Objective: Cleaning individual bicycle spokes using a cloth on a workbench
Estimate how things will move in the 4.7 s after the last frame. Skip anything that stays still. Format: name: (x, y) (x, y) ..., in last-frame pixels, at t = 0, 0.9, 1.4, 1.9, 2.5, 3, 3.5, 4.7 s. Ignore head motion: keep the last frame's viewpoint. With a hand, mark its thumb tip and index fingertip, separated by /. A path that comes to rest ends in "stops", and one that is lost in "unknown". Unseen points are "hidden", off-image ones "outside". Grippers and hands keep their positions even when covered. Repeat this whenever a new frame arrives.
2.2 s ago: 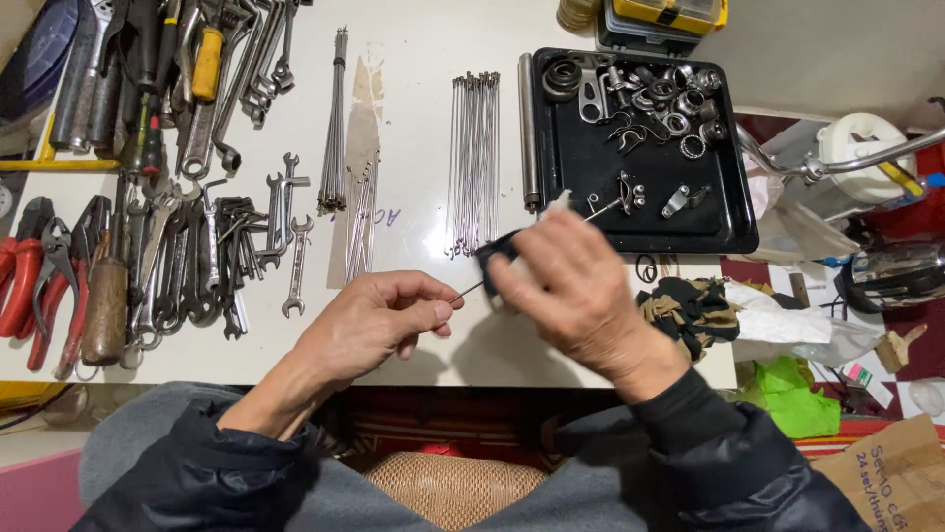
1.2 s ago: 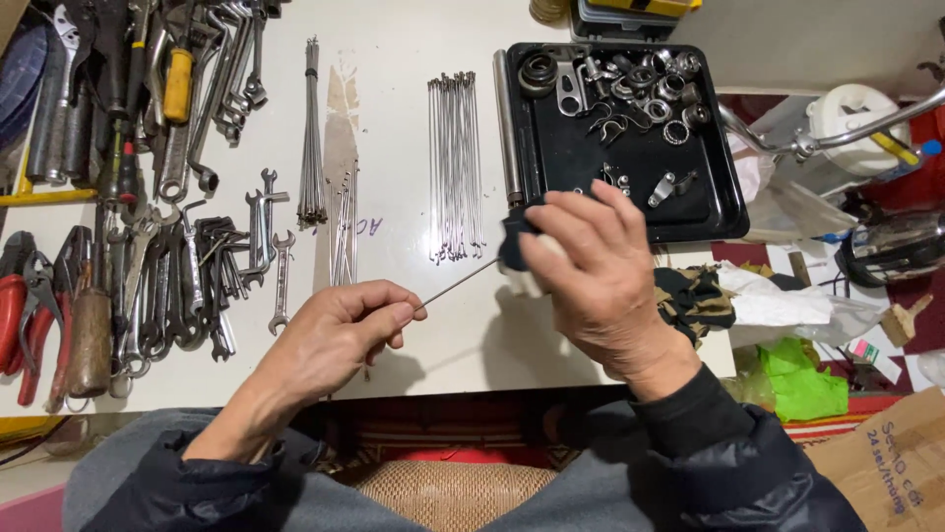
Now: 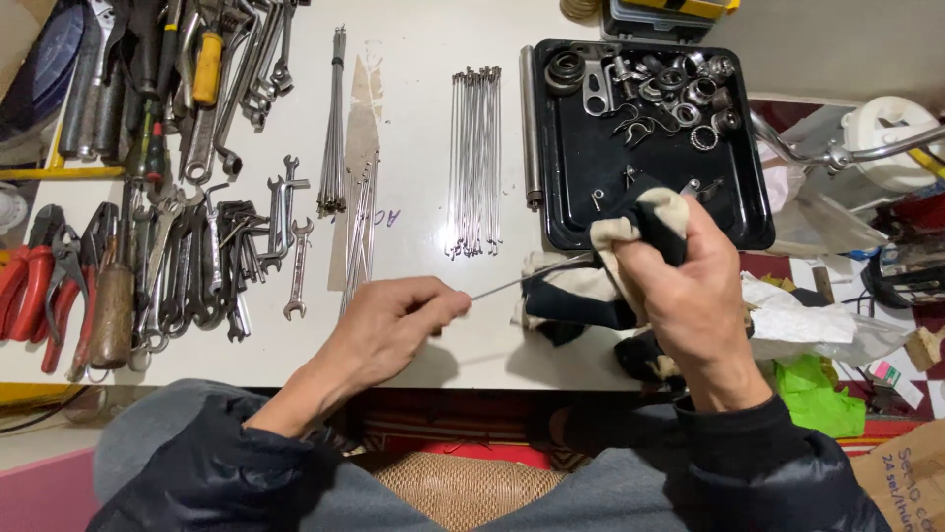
thin metal bicycle spoke: (529, 279) (530, 284) (526, 282) (519, 274) (520, 283) (520, 297) (510, 309) (508, 300)
black and cream striped cloth: (608, 270) (588, 267) (595, 262) (590, 286) (588, 295) (589, 290) (584, 293) (577, 288)
left hand: (464, 295)/(463, 319) (473, 302)/(471, 333) (468, 303)/(462, 333) (464, 301)/(450, 317) (464, 303)/(445, 315) (471, 317)/(442, 336) (470, 322)/(443, 341) (463, 318)/(456, 331)
right hand: (613, 237)/(619, 220) (610, 237)/(624, 222) (609, 256)/(621, 223) (607, 246)/(617, 223) (597, 253)/(606, 230) (585, 265)/(590, 233) (581, 285)/(597, 274) (576, 274)/(593, 247)

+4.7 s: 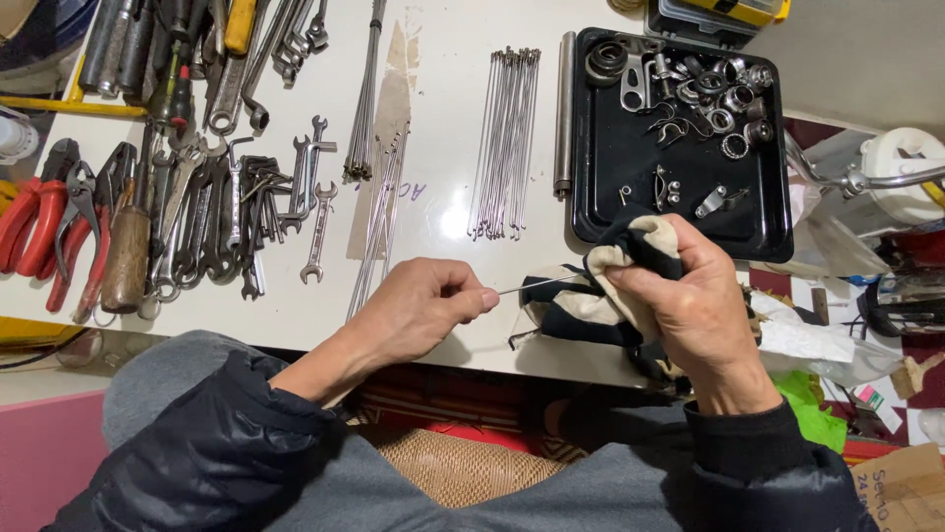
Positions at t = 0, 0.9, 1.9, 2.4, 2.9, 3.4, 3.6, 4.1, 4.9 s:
thin metal bicycle spoke: (537, 285) (513, 289) (485, 329) (490, 343) (503, 342) (512, 335) (498, 353) (495, 364) (499, 355)
black and cream striped cloth: (608, 281) (599, 270) (587, 266) (586, 267) (571, 271) (584, 272) (569, 271) (572, 274) (594, 277)
left hand: (491, 299)/(481, 312) (494, 293)/(509, 304) (505, 314)/(514, 318) (512, 323)/(522, 329) (511, 328)/(522, 341) (520, 335)/(527, 335) (516, 335)/(526, 341) (514, 344)/(530, 357) (522, 341)/(541, 330)
right hand: (609, 267)/(630, 241) (611, 249)/(637, 230) (590, 235)/(616, 235) (610, 226)/(630, 220) (579, 244)/(599, 249) (598, 229)/(623, 226) (581, 238)/(603, 249) (583, 247)/(600, 245) (612, 232)/(633, 225)

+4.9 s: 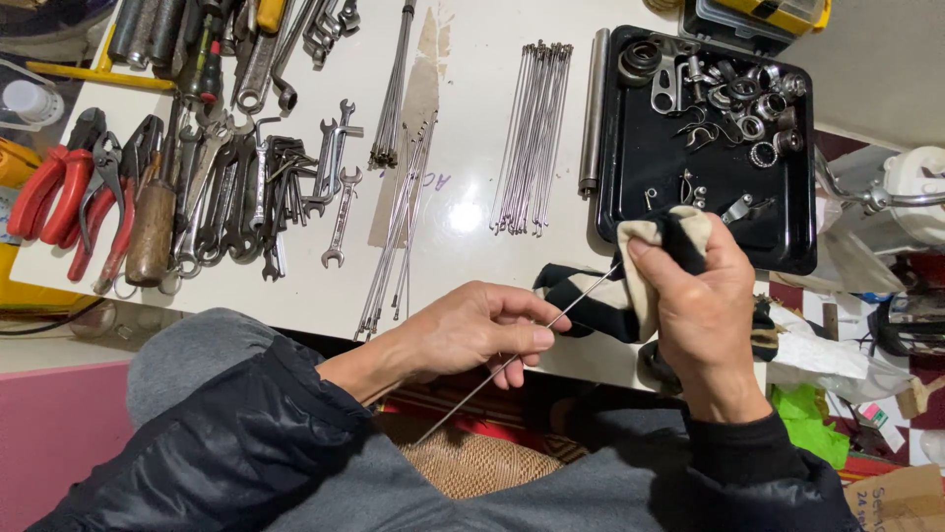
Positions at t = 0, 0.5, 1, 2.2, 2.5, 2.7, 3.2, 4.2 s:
thin metal bicycle spoke: (523, 350) (531, 346) (525, 359) (529, 329) (531, 324) (535, 335) (537, 336) (533, 344)
left hand: (549, 337)/(566, 327) (543, 339)/(559, 344) (540, 341)/(559, 346) (548, 329)/(545, 323) (549, 318)/(561, 328) (552, 335)/(560, 335) (557, 330)/(561, 337) (545, 357)/(544, 354)
right hand: (644, 233)/(667, 228) (633, 237)/(659, 222) (612, 247)/(634, 238) (623, 246)/(644, 233) (626, 243)/(646, 231) (626, 247)/(650, 235) (631, 246)/(654, 228) (627, 247)/(644, 230)

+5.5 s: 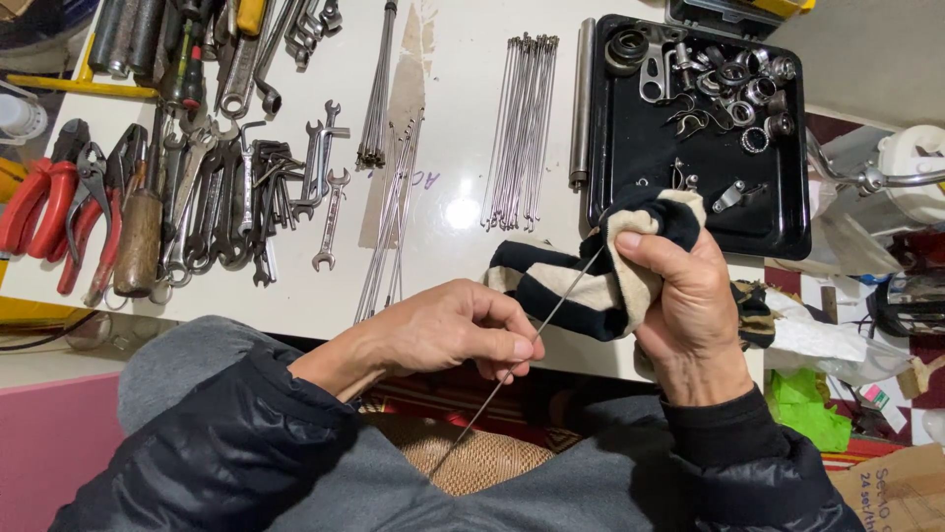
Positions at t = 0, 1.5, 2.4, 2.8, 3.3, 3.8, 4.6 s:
thin metal bicycle spoke: (532, 341) (495, 220) (516, 241) (536, 264) (561, 289) (564, 294) (555, 288)
black and cream striped cloth: (602, 269) (559, 281) (554, 331) (585, 277) (603, 281) (612, 277) (604, 288)
left hand: (532, 354)/(536, 356) (528, 247)/(527, 250) (524, 241)/(538, 250) (529, 263)/(548, 260) (535, 312)/(546, 315) (543, 340)/(530, 327) (537, 328)/(511, 322)
right hand: (619, 241)/(632, 219) (593, 241)/(598, 239) (543, 325)/(541, 301) (612, 245)/(593, 202) (644, 218)/(631, 200) (646, 200)/(635, 199) (623, 224)/(550, 225)

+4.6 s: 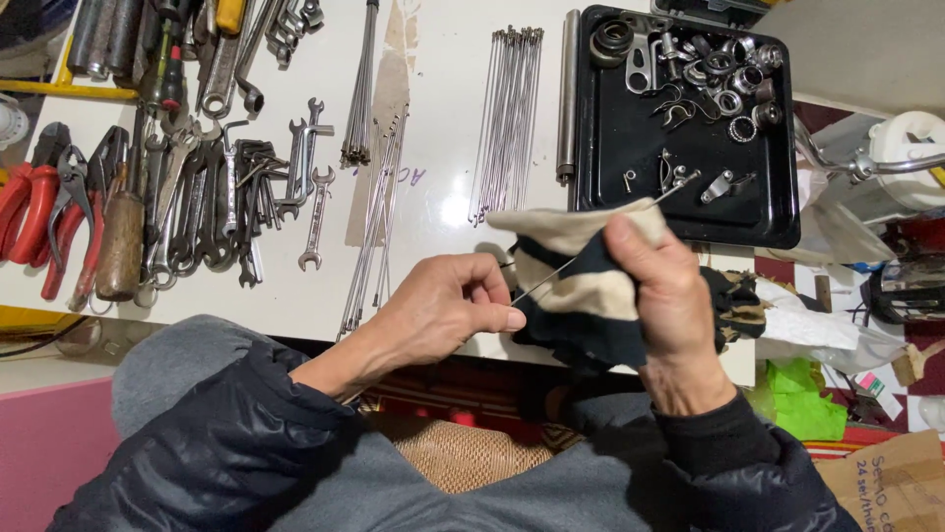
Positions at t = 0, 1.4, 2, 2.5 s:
thin metal bicycle spoke: (540, 282) (571, 267) (610, 226) (585, 281)
black and cream striped cloth: (588, 281) (612, 268) (560, 306) (643, 251)
left hand: (524, 323)/(498, 317) (504, 329)/(498, 324) (528, 306)/(530, 314) (526, 343)/(513, 341)
right hand: (604, 216)/(533, 218) (667, 200)/(646, 185) (563, 259)/(557, 265) (708, 182)/(701, 153)

